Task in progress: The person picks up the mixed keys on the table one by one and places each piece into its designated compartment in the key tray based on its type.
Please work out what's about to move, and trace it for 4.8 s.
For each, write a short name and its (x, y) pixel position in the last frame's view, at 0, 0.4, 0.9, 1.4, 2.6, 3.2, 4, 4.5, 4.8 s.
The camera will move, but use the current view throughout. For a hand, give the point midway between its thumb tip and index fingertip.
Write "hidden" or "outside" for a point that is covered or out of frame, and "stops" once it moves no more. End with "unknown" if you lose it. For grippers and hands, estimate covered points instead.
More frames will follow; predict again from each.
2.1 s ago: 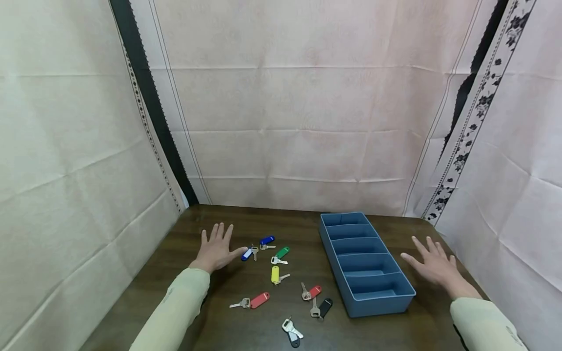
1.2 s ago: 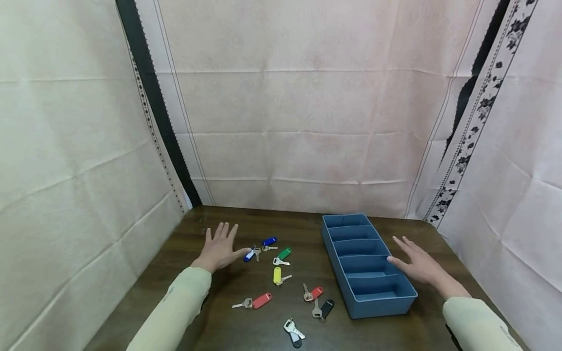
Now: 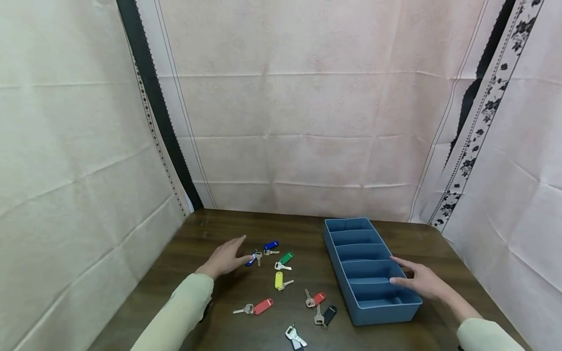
key with blue tag: (255, 259) (255, 259) (255, 259) (254, 259) (256, 258) (256, 250) (280, 233) (299, 226) (313, 225)
left hand: (247, 246) (250, 248) (251, 248) (252, 249) (253, 247) (255, 241) (278, 223) (298, 217) (312, 214)

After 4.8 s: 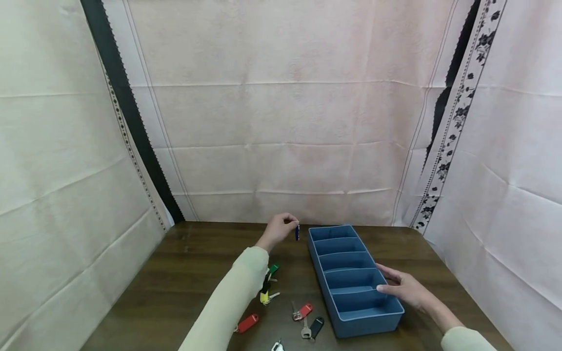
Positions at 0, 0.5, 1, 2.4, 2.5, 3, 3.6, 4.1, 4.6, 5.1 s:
key with blue tag: (298, 233) (316, 226) (327, 233) hidden hidden hidden hidden hidden hidden hidden
left hand: (296, 222) (316, 217) (327, 217) (259, 231) (255, 234) (246, 251) (247, 258) (248, 260) (248, 262) (248, 256)

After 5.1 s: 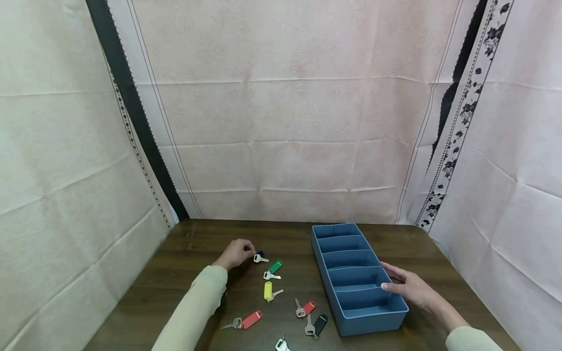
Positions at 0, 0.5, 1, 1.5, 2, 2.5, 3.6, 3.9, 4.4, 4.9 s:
key with blue tag: (260, 256) (258, 253) (264, 243) (278, 236) (293, 232) (311, 227) hidden hidden hidden hidden
left hand: (252, 254) (255, 243) (262, 235) (276, 227) (293, 223) (312, 217) (327, 212) (308, 215) (279, 229) (264, 255)

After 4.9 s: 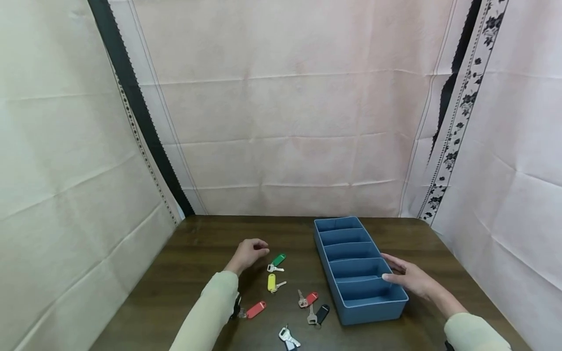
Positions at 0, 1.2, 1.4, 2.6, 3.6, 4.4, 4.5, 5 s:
key with green tag: (277, 263) (277, 263) (278, 263) (272, 258) (278, 243) (296, 235) (298, 234) (311, 230)
left hand: (266, 249) (270, 266) (269, 266) (266, 251) (274, 234) (292, 226) (295, 225) (309, 222)

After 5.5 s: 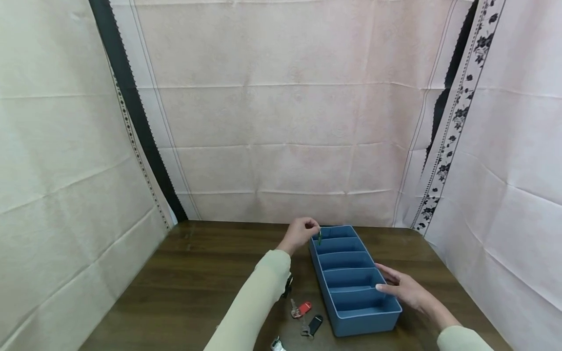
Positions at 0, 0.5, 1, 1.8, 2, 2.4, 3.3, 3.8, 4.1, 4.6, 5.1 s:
key with green tag: (320, 237) (333, 240) (337, 241) hidden hidden hidden hidden hidden hidden hidden hidden
left hand: (318, 229) (331, 230) (336, 229) (314, 223) (308, 223) (295, 230) (270, 249) (262, 266) (260, 279) (259, 297) (261, 301)

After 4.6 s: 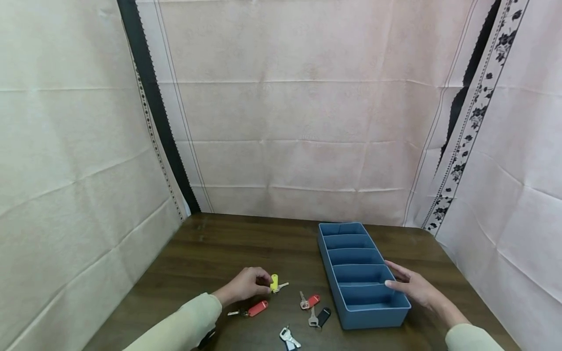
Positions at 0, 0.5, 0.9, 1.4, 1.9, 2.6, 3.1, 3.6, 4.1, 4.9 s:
key with yellow tag: (277, 285) (277, 283) (279, 282) (281, 283) (282, 283) (284, 281) (284, 279) (289, 273) (300, 269) (314, 255)
left hand: (270, 288) (272, 292) (272, 293) (273, 293) (275, 293) (278, 291) (282, 275) (289, 264) (299, 259) (315, 243)

